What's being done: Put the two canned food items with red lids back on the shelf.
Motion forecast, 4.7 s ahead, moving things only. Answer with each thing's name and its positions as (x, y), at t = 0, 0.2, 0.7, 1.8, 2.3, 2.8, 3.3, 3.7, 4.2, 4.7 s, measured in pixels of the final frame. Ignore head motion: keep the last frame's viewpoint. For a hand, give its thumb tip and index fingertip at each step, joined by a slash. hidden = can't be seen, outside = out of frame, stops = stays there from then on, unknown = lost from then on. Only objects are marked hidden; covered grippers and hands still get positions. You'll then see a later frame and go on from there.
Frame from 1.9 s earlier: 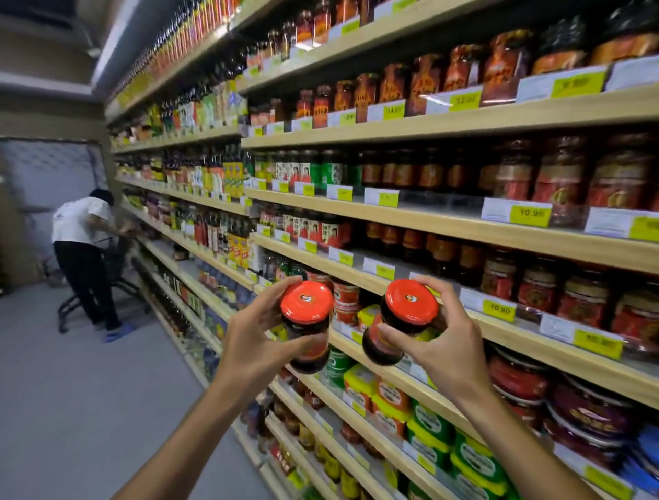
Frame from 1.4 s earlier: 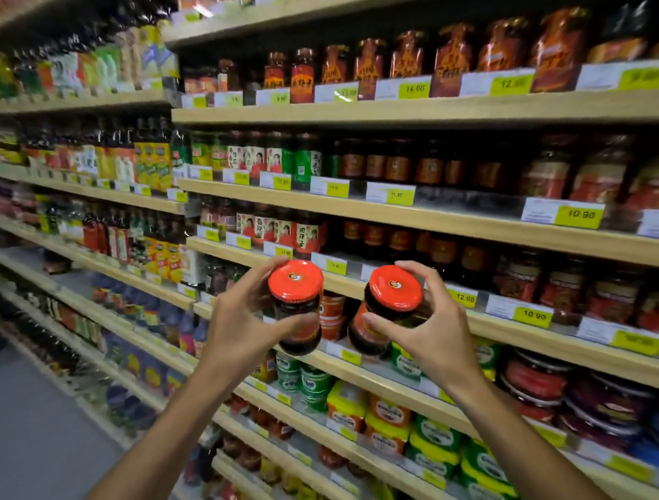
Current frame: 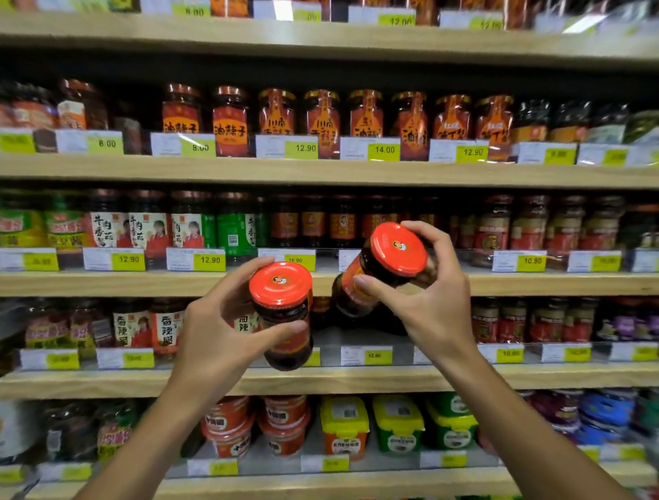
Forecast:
red-lidded dark sauce jar: (379, 268) (367, 222) (356, 207) (346, 221) stops
red-lidded dark sauce jar: (284, 313) (276, 307) (257, 297) (246, 244) (263, 200) (287, 209) (293, 215) (296, 219) stops
left hand: (303, 335)/(277, 259) (294, 330)/(271, 253) (269, 328)/(249, 249) (264, 255)/(226, 191) (286, 216)/(236, 172) (311, 225)/(268, 191) (315, 230)/(273, 205) (315, 203)/(284, 203) (317, 244)/(302, 203) (475, 412)/(481, 346)
right hand: (360, 286)/(402, 229) (344, 237)/(395, 192) (327, 219)/(374, 181) (323, 209)/(363, 219) (348, 276)/(393, 213) (368, 281)/(410, 213) (376, 277)/(414, 212) (377, 272)/(411, 211) (382, 277)/(406, 223) (518, 408)/(538, 343)

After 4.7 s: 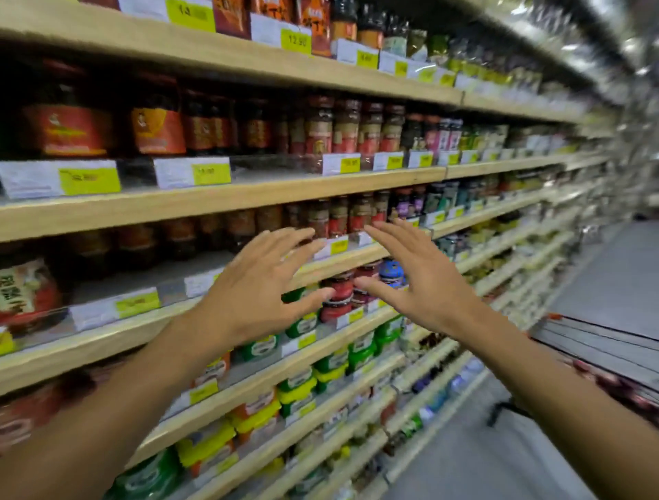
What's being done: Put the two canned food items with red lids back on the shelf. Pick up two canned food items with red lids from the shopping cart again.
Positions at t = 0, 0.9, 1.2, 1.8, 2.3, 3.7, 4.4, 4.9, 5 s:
red-lidded dark sauce jar: hidden hidden (642, 411) (642, 411) (642, 411) (642, 411) (653, 404) outside outside
red-lidded dark sauce jar: hidden hidden hidden (614, 386) (614, 386) (614, 386) (616, 387) (634, 367) (642, 351)
left hand: (332, 289)/(327, 237) (621, 338)/(611, 310) (635, 326)/(631, 309) (650, 304)/(653, 298) outside (624, 379)/(628, 368) (606, 387)/(622, 382) (631, 373)/(638, 363) (642, 359)/(646, 346)
right hand: (359, 276)/(367, 225) outside outside outside outside (635, 405)/outside (643, 400)/outside outside outside

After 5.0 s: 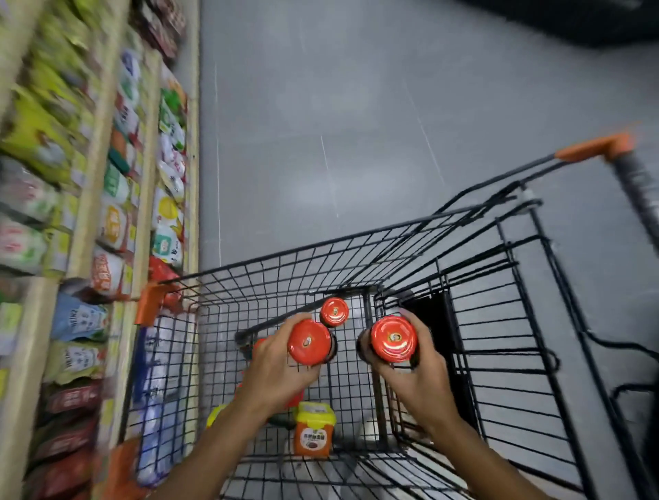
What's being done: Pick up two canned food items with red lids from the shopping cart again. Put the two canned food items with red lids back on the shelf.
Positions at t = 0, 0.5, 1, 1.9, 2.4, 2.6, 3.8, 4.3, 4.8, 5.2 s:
red-lidded dark sauce jar: (388, 341) (519, 285) hidden hidden hidden hidden hidden hidden hidden hidden
red-lidded dark sauce jar: (312, 343) outside hidden hidden hidden hidden hidden hidden hidden hidden
left hand: (323, 372)/(312, 317) (124, 393)/outside unknown
right hand: (366, 363)/(396, 314) (481, 376)/outside unknown

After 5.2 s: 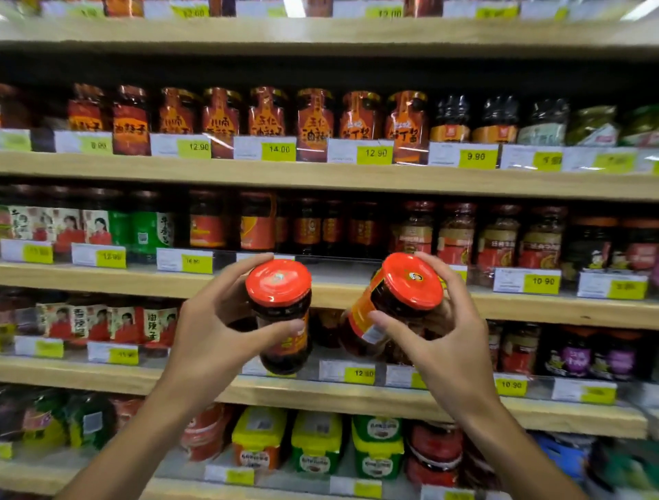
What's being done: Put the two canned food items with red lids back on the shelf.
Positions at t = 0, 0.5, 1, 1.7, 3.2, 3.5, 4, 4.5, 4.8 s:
red-lidded dark sauce jar: (390, 304) (356, 206) (362, 226) (362, 232) (356, 235) stops
red-lidded dark sauce jar: (281, 314) (239, 278) (240, 260) (259, 217) (315, 232) (317, 233) (310, 231) stops
left hand: (299, 336)/(278, 260) (249, 302)/(231, 229) (251, 288)/(225, 210) (283, 243)/(238, 182) (331, 216)/(306, 210) (331, 215)/(305, 218) (311, 271)/(306, 228) (306, 327)/(314, 274) (373, 385)/(373, 316)
right hand: (376, 324)/(413, 257) (331, 225)/(385, 171) (336, 244)/(374, 194) (345, 219)/(381, 214) (358, 253)/(382, 205) (362, 255)/(385, 206) (379, 274)/(388, 228) (372, 325)/(386, 277) (418, 381)/(427, 313)

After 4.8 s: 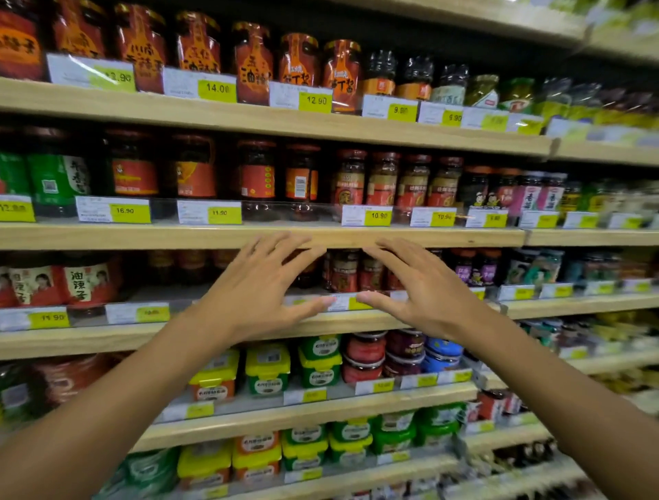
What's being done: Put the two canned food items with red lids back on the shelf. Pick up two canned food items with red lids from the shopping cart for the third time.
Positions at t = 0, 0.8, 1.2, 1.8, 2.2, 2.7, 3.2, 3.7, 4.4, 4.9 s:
left hand: (329, 298)/(322, 249) outside outside outside outside outside outside outside outside outside
right hand: (363, 291)/(365, 244) outside outside outside outside outside outside outside outside outside

